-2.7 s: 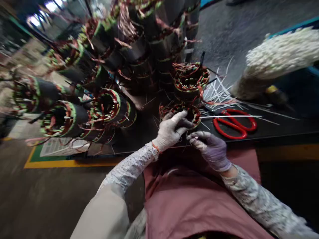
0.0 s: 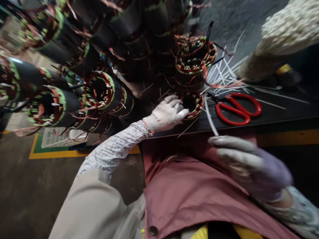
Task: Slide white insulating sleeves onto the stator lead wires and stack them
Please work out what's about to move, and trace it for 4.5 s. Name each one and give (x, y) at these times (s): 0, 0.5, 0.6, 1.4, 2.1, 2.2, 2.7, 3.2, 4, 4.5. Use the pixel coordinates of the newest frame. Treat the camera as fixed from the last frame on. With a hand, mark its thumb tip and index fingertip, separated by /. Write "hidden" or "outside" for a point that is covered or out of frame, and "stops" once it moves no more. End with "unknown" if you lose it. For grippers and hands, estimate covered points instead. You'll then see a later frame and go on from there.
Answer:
thin white plastic strip: (210, 119) (200, 134) (197, 132) (201, 132) (201, 130) (201, 130) (207, 140) (209, 141) (200, 141) (189, 134)
left hand: (182, 121)/(188, 112) (187, 121)/(193, 109) (188, 120)/(194, 107) (189, 119)/(195, 105) (191, 119)/(199, 109) (191, 118)/(197, 105) (192, 119)/(197, 117) (188, 119)/(193, 108) (186, 118)/(193, 110) (184, 112)/(188, 97)
right hand: (215, 156)/(208, 151) (211, 159)/(204, 154) (207, 154)/(200, 151) (213, 158)/(209, 151) (212, 155)/(208, 147) (215, 154)/(210, 146) (231, 145)/(218, 128) (194, 127)/(199, 135) (188, 116)/(188, 128) unknown

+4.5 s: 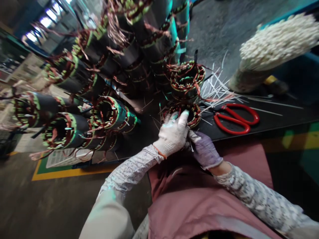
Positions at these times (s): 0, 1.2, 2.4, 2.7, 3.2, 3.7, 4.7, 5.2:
copper-wound stator: (185, 116) (184, 116) (184, 119) (186, 119) (180, 125) (179, 126) (177, 123) (178, 122)
red-handled scissors: (232, 117) (232, 117) (232, 117) (224, 121) (219, 148) (225, 137) (229, 124) (219, 127)
thin white plastic strip: (191, 146) (187, 125) (197, 156) (197, 156) (197, 156) hidden hidden hidden
left hand: (184, 125)/(186, 111) (184, 127)/(189, 125) (184, 139)/(182, 120) (185, 136)/(189, 131) (184, 141)/(181, 136) (185, 140)/(181, 138) (176, 135)/(176, 135) (173, 137)/(173, 136)

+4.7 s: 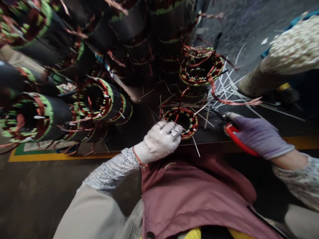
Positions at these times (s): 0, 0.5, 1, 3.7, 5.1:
copper-wound stator: (180, 122) (181, 121) (180, 121) (62, 76) (75, 89)
copper-wound stator: (200, 68) (200, 68) (200, 68) (200, 68) (206, 85)
red-handled scissors: (232, 129) (222, 131) (224, 117) (229, 114) (229, 114)
left hand: (178, 135)/(177, 136) (174, 137)/(173, 136) (175, 137)/(177, 137) (89, 97)/(52, 40) (201, 112)/(215, 84)
right hand: (222, 125)/(221, 116) (214, 126)/(212, 115) (215, 122)/(219, 109) (183, 147)/(176, 145) (226, 126)/(229, 110)

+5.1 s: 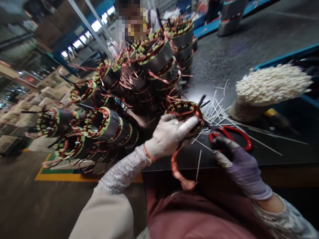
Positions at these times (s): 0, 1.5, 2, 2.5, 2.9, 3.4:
copper-wound stator: (183, 119) (175, 147) stops
left hand: (188, 138)/(195, 117) (176, 144)/(180, 135) (177, 163)/(177, 155) (176, 160)/(180, 147) (182, 159)/(186, 145) (179, 159)/(183, 143)

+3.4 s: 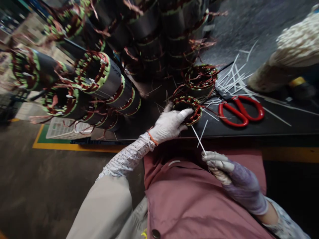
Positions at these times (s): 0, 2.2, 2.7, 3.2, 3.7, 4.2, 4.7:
copper-wound stator: (186, 111) (188, 106) (189, 107) (192, 107) stops
thin white plastic strip: (199, 140) (209, 96) (246, 98) stops
thin white plastic strip: hidden hidden hidden (212, 123) (199, 132) (204, 132) (196, 125)
left hand: (185, 127)/(191, 111) (182, 119)/(194, 115) (178, 121)/(185, 116) (182, 120)/(196, 111) (189, 120)/(197, 107) (192, 120)/(196, 107) (188, 118)/(191, 102)
right hand: (214, 167)/(208, 163) (232, 64)/(223, 84) unknown

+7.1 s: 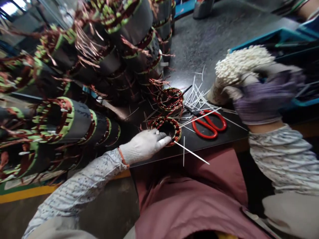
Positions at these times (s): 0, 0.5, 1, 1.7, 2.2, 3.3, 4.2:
thin white plastic strip: hidden hidden hidden (179, 155) (178, 154) (194, 160) (187, 167)
left hand: (158, 141)/(170, 138) (161, 144)/(168, 141) (165, 142)/(172, 134) (168, 141)/(174, 130) (168, 141)/(173, 128) (170, 140)/(174, 141) (163, 139)/(172, 127)

